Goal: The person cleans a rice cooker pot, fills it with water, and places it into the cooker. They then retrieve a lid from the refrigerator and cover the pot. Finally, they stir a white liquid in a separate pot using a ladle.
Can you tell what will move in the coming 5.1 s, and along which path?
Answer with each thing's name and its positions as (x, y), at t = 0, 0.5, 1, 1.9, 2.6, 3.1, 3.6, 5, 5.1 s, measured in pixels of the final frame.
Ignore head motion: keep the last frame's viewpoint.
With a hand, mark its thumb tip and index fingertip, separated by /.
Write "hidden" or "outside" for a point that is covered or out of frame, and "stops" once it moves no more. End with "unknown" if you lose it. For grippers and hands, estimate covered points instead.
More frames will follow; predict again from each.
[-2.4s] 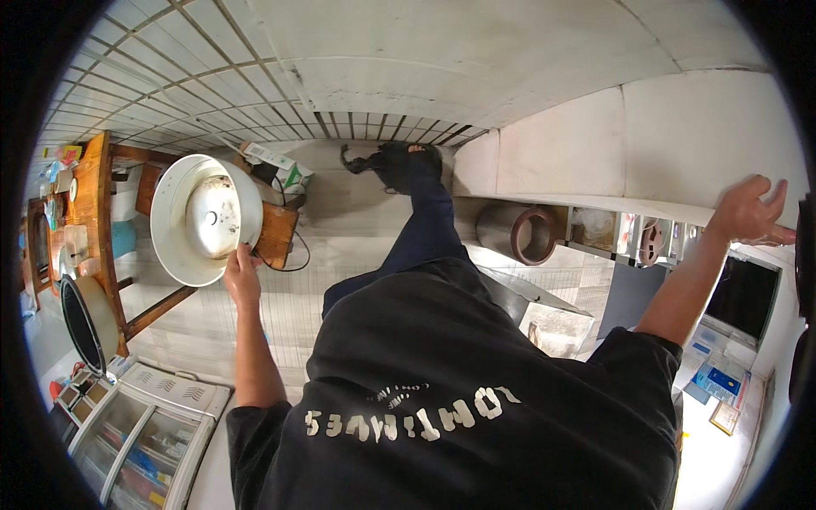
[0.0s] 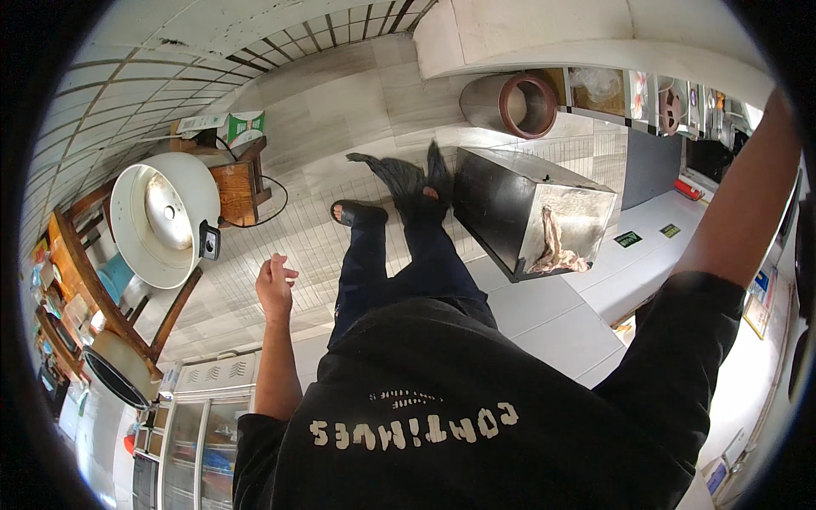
small metal cabinet: (533, 210) (533, 210) (529, 211) (450, 197) (360, 86) (369, 55) (383, 73) stops
brown ceramic lid: (669, 108) (669, 108) (669, 108) (669, 108) (669, 108) hidden hidden (681, 139) (681, 146)
left hand: (274, 256)/(286, 261) (349, 262)/(349, 266) (527, 186)/(516, 162) (394, 166)/(356, 149) (294, 144)/(276, 144) (308, 95)/(283, 105) (301, 102)/(260, 90) (394, 134)/(352, 109) (394, 134)/(352, 109)

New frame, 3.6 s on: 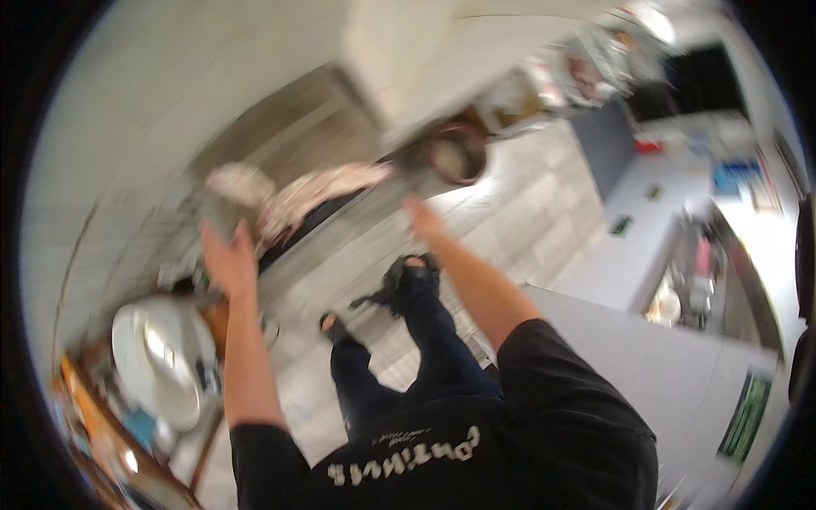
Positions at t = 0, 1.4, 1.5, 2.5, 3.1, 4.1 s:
brown ceramic lid: hidden (602, 92) (605, 99) (456, 151) (453, 153) (613, 177)
brown ceramic jar: (449, 156) (449, 156) (449, 156) (449, 156) (451, 153) (597, 184)
left hand: (242, 224)/(207, 222) (338, 228)/(294, 219) (339, 228)/(294, 219) (341, 234)/(306, 209) (339, 238)/(298, 214) (406, 179)/(380, 160)
right hand: (411, 203)/(414, 206) (609, 111)/(605, 112) (614, 123)/(609, 124) (470, 166)/(480, 172) (476, 163)/(471, 172) (593, 182)/(594, 192)

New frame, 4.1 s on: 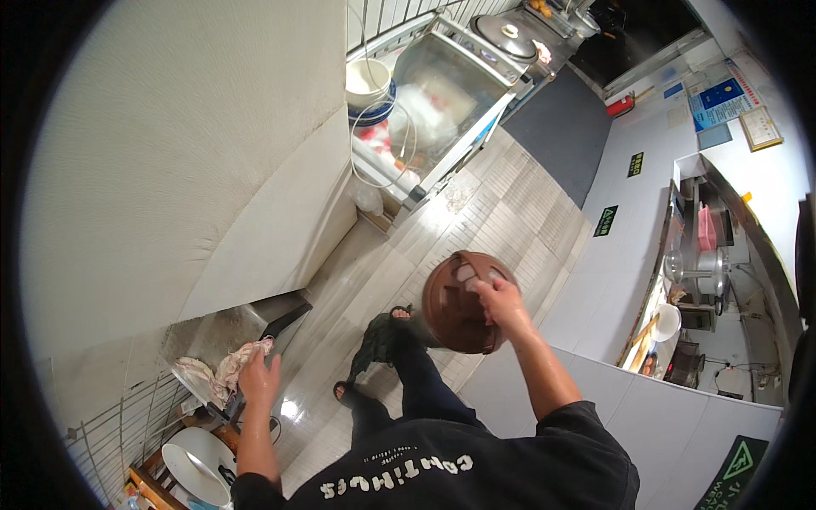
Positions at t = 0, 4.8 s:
left hand: (277, 360)/(258, 347) (319, 499)/(325, 496)

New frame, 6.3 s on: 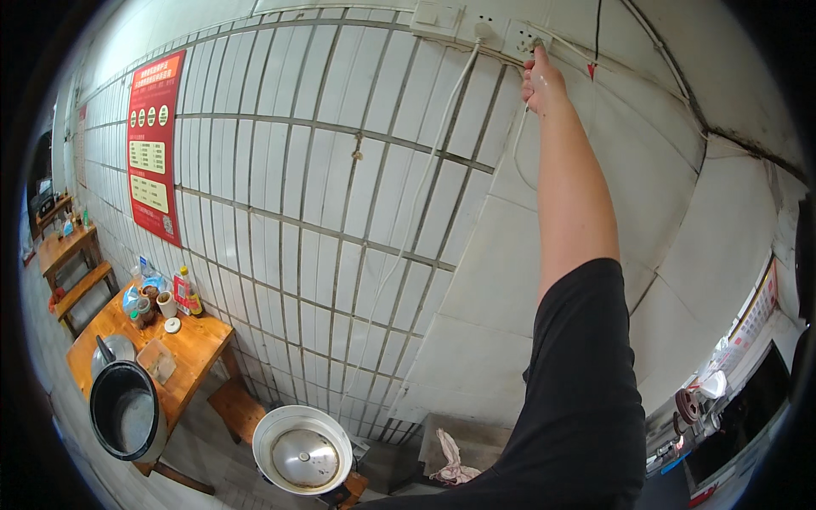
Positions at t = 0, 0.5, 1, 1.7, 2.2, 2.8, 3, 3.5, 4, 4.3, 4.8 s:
pink and white rag: (451, 464) (451, 464) (451, 464) (451, 464) (451, 464) (451, 464) (451, 464) (451, 464) (465, 469) (449, 465) (509, 440)
left hand: outside (245, 509)/outside outside (237, 480)/(237, 483) (217, 468)/(214, 468) outside (404, 478)/(390, 473) (425, 475)/(412, 468) (423, 481)/(414, 481) (430, 483)/(423, 487) (429, 483)/(421, 485)
right hand: (537, 47)/(525, 67) (528, 44)/(515, 65) (479, 239)/(469, 243) outside outside (501, 492)/(488, 499) (499, 490)/(486, 495) (513, 480)/(502, 488) (460, 474)/(466, 463) (433, 465)/(434, 460) (508, 426)/(514, 426)

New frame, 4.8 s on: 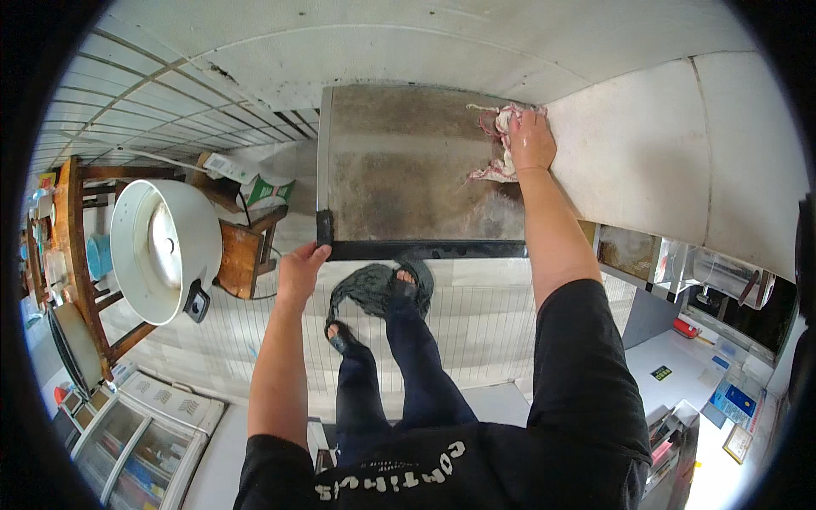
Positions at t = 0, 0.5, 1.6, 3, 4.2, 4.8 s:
pink and white rag: (506, 143) (373, 231) (457, 432) (297, 417) (57, 214) (57, 214)
left hand: (327, 246)/(323, 245) (323, 238)/(316, 237) (270, 409)/(265, 405) (240, 465)/(245, 462) (150, 356)/(158, 355) (123, 197)/(133, 196)
right hand: (506, 113)/(519, 116) (353, 256)/(363, 255) (470, 435)/(465, 432) (274, 441)/(281, 429) (246, 334)/(261, 330) (222, 300)/(227, 301)

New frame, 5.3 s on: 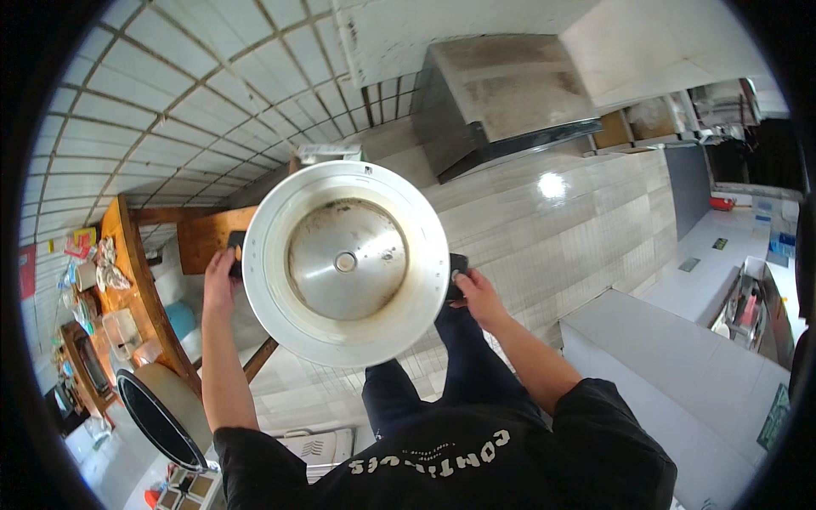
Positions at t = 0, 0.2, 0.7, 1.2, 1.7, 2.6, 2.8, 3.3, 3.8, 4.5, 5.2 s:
white rice cooker body: (345, 263) (436, 248) (622, 65) (558, 54) (548, 64) (542, 75) (542, 75) (542, 75) (542, 75) hidden hidden
black inner pot: (166, 416) (166, 416) (166, 416) (166, 416) (166, 416) (167, 407) (168, 410) (200, 390) (485, 370) (496, 364) (466, 333)
left hand: (229, 249)/(237, 252) (270, 252)/(281, 253) outside/(497, 9) (459, 32)/(451, 47) (452, 41)/(446, 62) (208, 438)/(210, 433) (208, 446)/(209, 441) (216, 456)/(216, 449) (394, 390)/(391, 386) (320, 175)/(317, 164) (315, 176)/(314, 159)
right hand: (459, 273)/(454, 272) (562, 238)/(557, 230) (692, 80)/(679, 80) (631, 69)/(621, 71) (621, 75)/(611, 77) (459, 309)/(461, 311) (437, 321)/(440, 323) (413, 382)/(415, 374) (504, 402)/(491, 395) (488, 423)/(484, 418) (464, 401)/(460, 396)

